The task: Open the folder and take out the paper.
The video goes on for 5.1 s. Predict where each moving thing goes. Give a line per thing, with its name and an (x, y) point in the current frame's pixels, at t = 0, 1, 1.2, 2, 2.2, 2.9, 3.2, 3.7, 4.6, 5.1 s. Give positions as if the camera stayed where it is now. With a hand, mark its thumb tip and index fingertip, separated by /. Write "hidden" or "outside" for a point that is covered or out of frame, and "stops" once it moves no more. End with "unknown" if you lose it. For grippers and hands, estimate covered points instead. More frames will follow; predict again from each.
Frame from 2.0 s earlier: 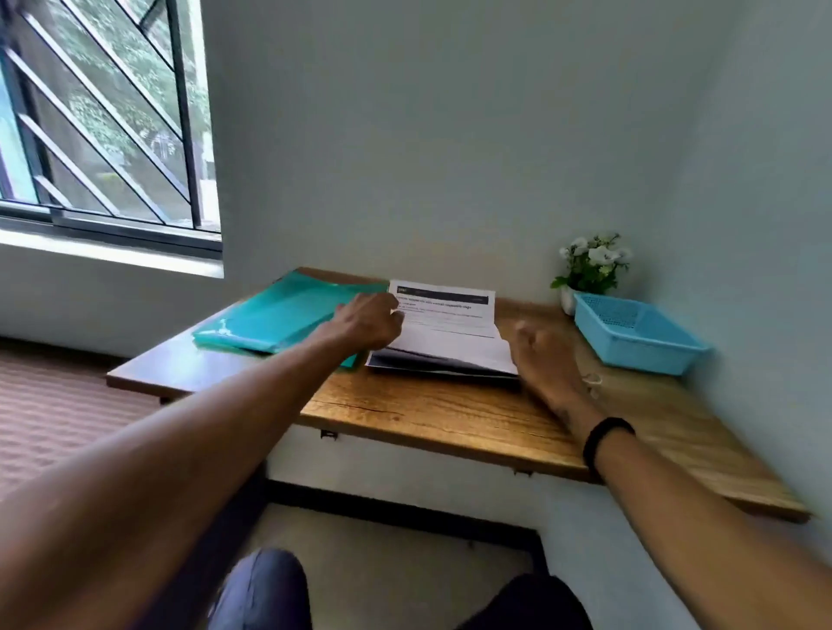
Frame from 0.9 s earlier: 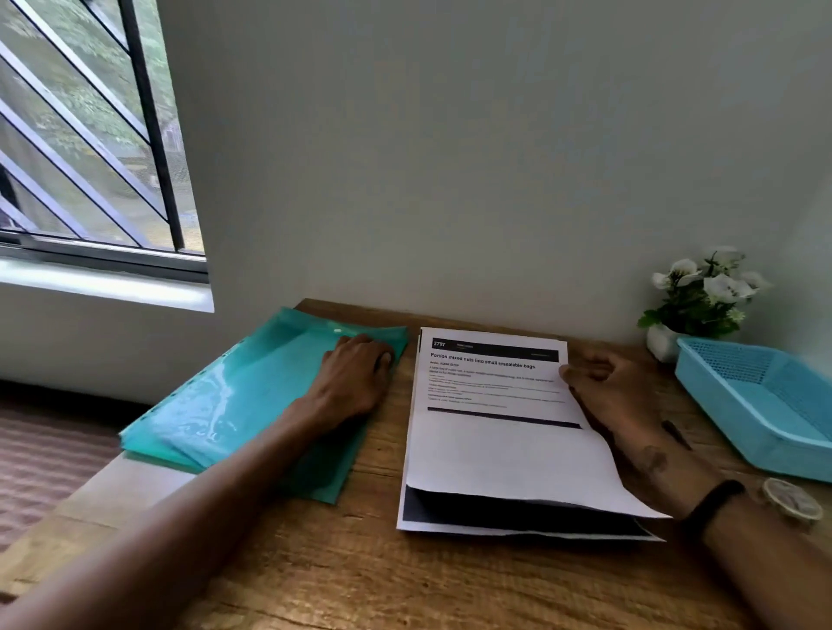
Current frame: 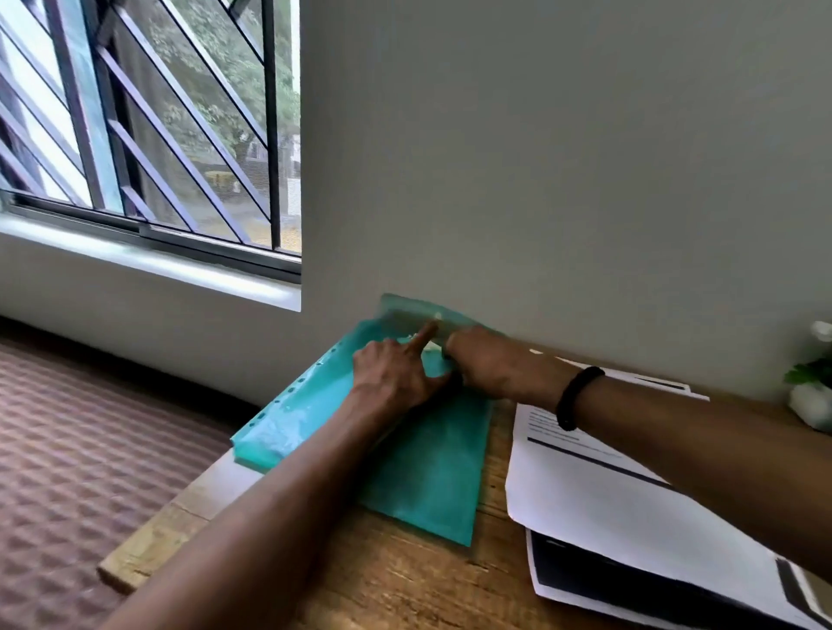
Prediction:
teal plastic folder: (383, 429) (371, 418) (380, 444) (344, 499) (342, 466) (344, 442) stops
printed white paper sheet: (637, 487) (637, 487) (637, 487) (637, 487) (637, 487) (650, 492) (642, 485) (664, 464) (658, 480) (649, 483)
long white envelope: (433, 348) (421, 325) (434, 337) (436, 384) (430, 365) (442, 355) stops
left hand: (461, 370)/(430, 318) (452, 351)/(393, 308) (470, 388)/(414, 335) (441, 398)/(355, 370) (430, 381)/(346, 361) (559, 380)/(531, 401) (568, 402)/(547, 406) (570, 362)/(564, 362) (546, 384)/(559, 377) (574, 374)/(567, 374)
right hand: (458, 370)/(453, 359) (441, 318)/(435, 312) (460, 294)/(453, 290) (476, 320)/(471, 317) (486, 314)/(489, 299) (705, 454)/(724, 419) (702, 479)/(703, 449) (770, 403)/(816, 374) (735, 428)/(729, 415) (740, 405)/(739, 388)

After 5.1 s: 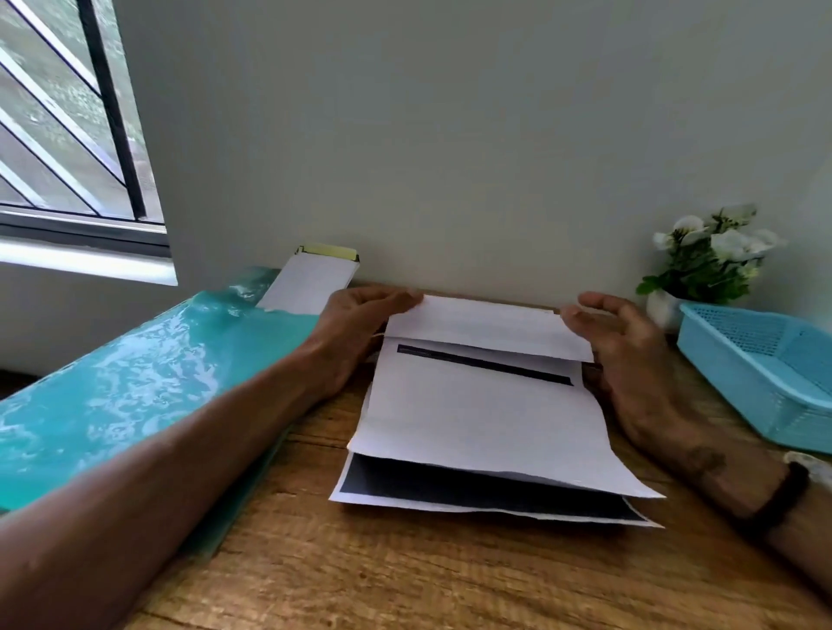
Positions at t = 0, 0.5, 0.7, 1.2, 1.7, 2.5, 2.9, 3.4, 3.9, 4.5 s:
printed white paper sheet: (484, 390) (489, 371) (474, 358) (469, 359) (468, 357) (478, 333) (477, 321) (474, 326) (467, 308) (498, 327)
long white envelope: (294, 301) (294, 301) (294, 301) (294, 301) (294, 301) (294, 301) (294, 301) (294, 301) (294, 301) (333, 284)
left hand: (420, 299)/(421, 302) (429, 313)/(422, 295) (416, 299)/(411, 289) (387, 302)/(407, 281) (385, 294)/(399, 279) (429, 315)/(406, 259) (422, 316)/(408, 266) (400, 243)/(413, 273) (430, 293)/(424, 282) (328, 267)/(318, 256)
right hand: (567, 306)/(576, 294) (571, 319)/(592, 294) (555, 323)/(593, 279) (594, 322)/(569, 308) (570, 323)/(560, 304) (595, 312)/(580, 286) (555, 327)/(582, 283) (557, 337)/(554, 324) (553, 323)/(547, 299) (544, 351)/(539, 340)

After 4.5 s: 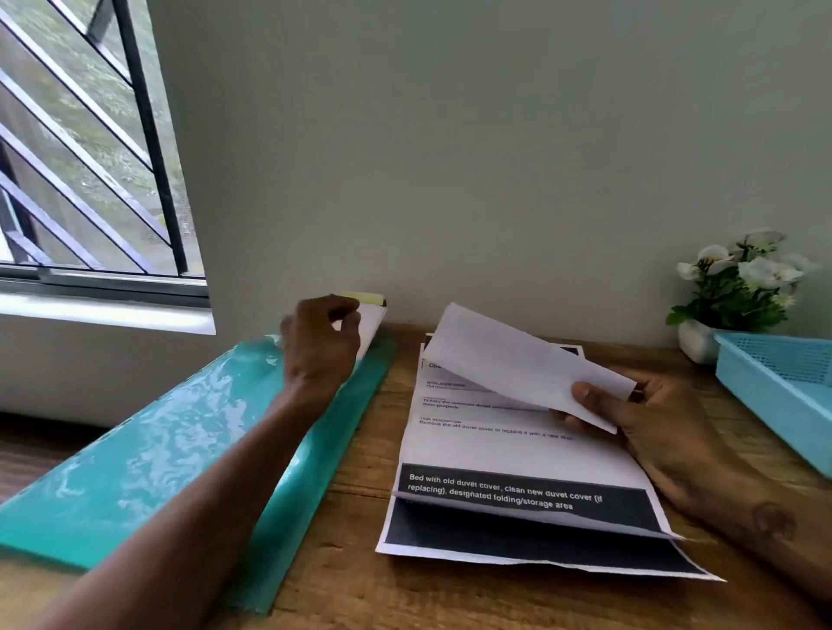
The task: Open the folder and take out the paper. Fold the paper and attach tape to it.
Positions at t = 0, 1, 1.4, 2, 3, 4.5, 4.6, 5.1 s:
teal plastic folder: (214, 448) (163, 467) (163, 466) (160, 464) (204, 449) stops
printed white paper sheet: (526, 365) (507, 400) (507, 400) (506, 400) (502, 400) (554, 337) (556, 336) (541, 347)
long white envelope: (364, 331) (335, 338) (336, 345) (346, 343) (335, 283) (346, 356) (345, 358) (341, 350)
left hand: (359, 315)/(349, 305) (330, 335)/(302, 320) (340, 337)/(307, 327) (357, 347)/(315, 345) (312, 248)/(308, 242) (401, 301)/(396, 317) (396, 301)/(393, 319) (376, 290)/(377, 307)
right hand: (577, 390)/(570, 378) (557, 406)/(552, 400) (555, 407)/(552, 399) (556, 406)/(550, 399) (555, 410)/(552, 400) (620, 355)/(615, 345) (620, 355)/(616, 343) (600, 363)/(594, 352)

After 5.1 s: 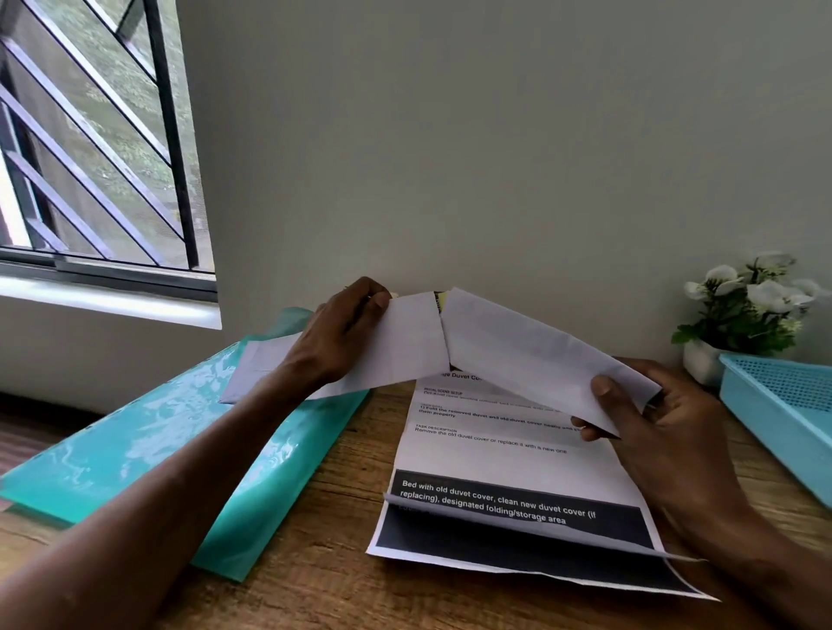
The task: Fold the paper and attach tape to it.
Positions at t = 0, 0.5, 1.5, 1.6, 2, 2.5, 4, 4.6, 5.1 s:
printed white paper sheet: (543, 359) (529, 373) (541, 389) (548, 394) (531, 366) (534, 371) hidden hidden hidden
long white envelope: (345, 351) (339, 346) (378, 355) (390, 358) (377, 336) (396, 346) (436, 365) (448, 361) (476, 469)
left hand: (382, 293)/(382, 310) (381, 289)/(386, 301) (445, 411)/(453, 305) (452, 416)/(462, 311) (446, 395)/(450, 288) (467, 405)/(470, 295) (518, 421)/(523, 316) (540, 395)/(522, 280) (506, 376)/(515, 362)
right hand: (602, 378)/(597, 367) (583, 392)/(578, 379) (584, 394)/(580, 383) (578, 396)/(577, 382) (589, 391)/(605, 369) (561, 403)/(570, 374) (518, 446)/(523, 368) (566, 388)/(562, 369) (585, 386)/(578, 366)

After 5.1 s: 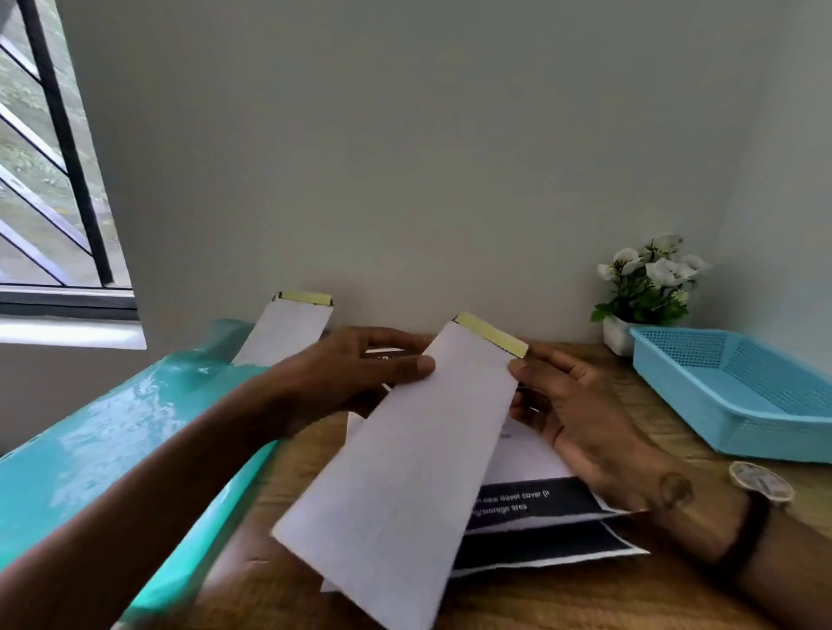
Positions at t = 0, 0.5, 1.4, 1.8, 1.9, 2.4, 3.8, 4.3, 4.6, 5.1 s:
long white envelope: (413, 461) (438, 525) (412, 523) (398, 501) (402, 491) (429, 457) (485, 480) (473, 436) (476, 438) (480, 443)
left hand: (433, 368)/(443, 353) (441, 393)/(449, 376) (436, 393)/(446, 375) (416, 369)/(417, 357) (408, 362)/(410, 356) (447, 337)/(445, 321) (455, 417)/(434, 382) (477, 439)/(454, 396) (480, 504)/(453, 400) (478, 430)/(467, 381)
right hand: (510, 370)/(504, 352) (489, 393)/(480, 383) (484, 396)/(494, 378) (500, 367)/(482, 371) (492, 369)/(467, 381) (451, 370)/(439, 335) (476, 464)/(472, 435) (483, 421)/(473, 397) (484, 420)/(473, 396) (666, 454)/(646, 404)

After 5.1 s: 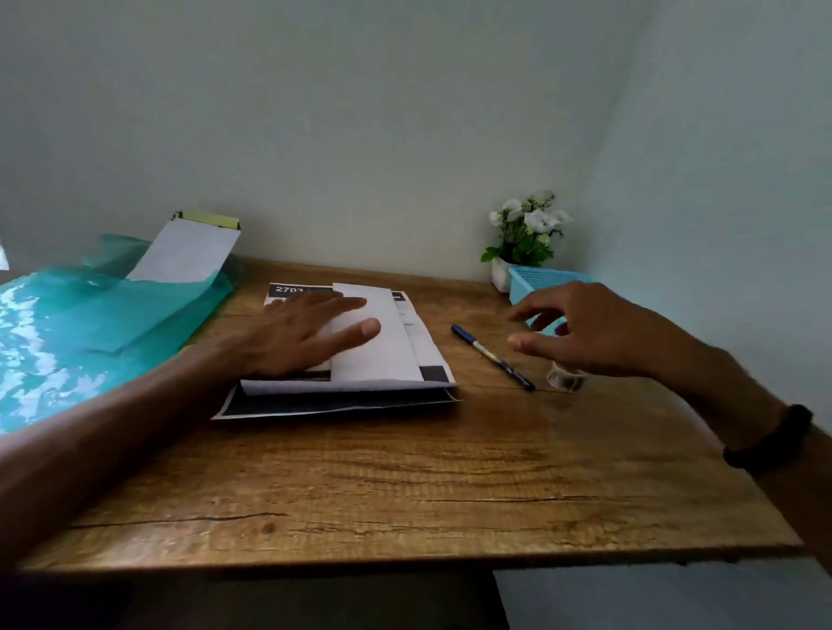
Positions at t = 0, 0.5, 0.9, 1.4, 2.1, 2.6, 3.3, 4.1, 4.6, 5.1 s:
long white envelope: (372, 333) (376, 335) (378, 335) (378, 335) (378, 335) (378, 335) (378, 335) (375, 314) (371, 236) (386, 189)
small patterned tape roll: (566, 377) (568, 373) (502, 337) (406, 305) (403, 309) (384, 305) (306, 318) hidden hidden hidden
small piece of patterned tape: hidden hidden hidden hidden hidden (407, 314) (427, 315) (416, 322) (426, 311) (429, 297)
left hand: (371, 323)/(370, 298) (364, 318)/(363, 316) (379, 326)/(381, 307) (403, 324)/(405, 305) (393, 323)/(401, 311) (386, 315)/(383, 308) (329, 315)/(313, 308) (390, 333)/(372, 282) (380, 313)/(388, 290) (396, 319)/(405, 294)
right hand: (509, 344)/(503, 312) (563, 394)/(555, 347) (500, 352)/(496, 304) (408, 335)/(415, 259) (427, 314)/(424, 305) (423, 317)/(420, 318) (428, 325)/(428, 320) (424, 336)/(424, 321) (433, 317)/(425, 315) (442, 306)/(429, 305)

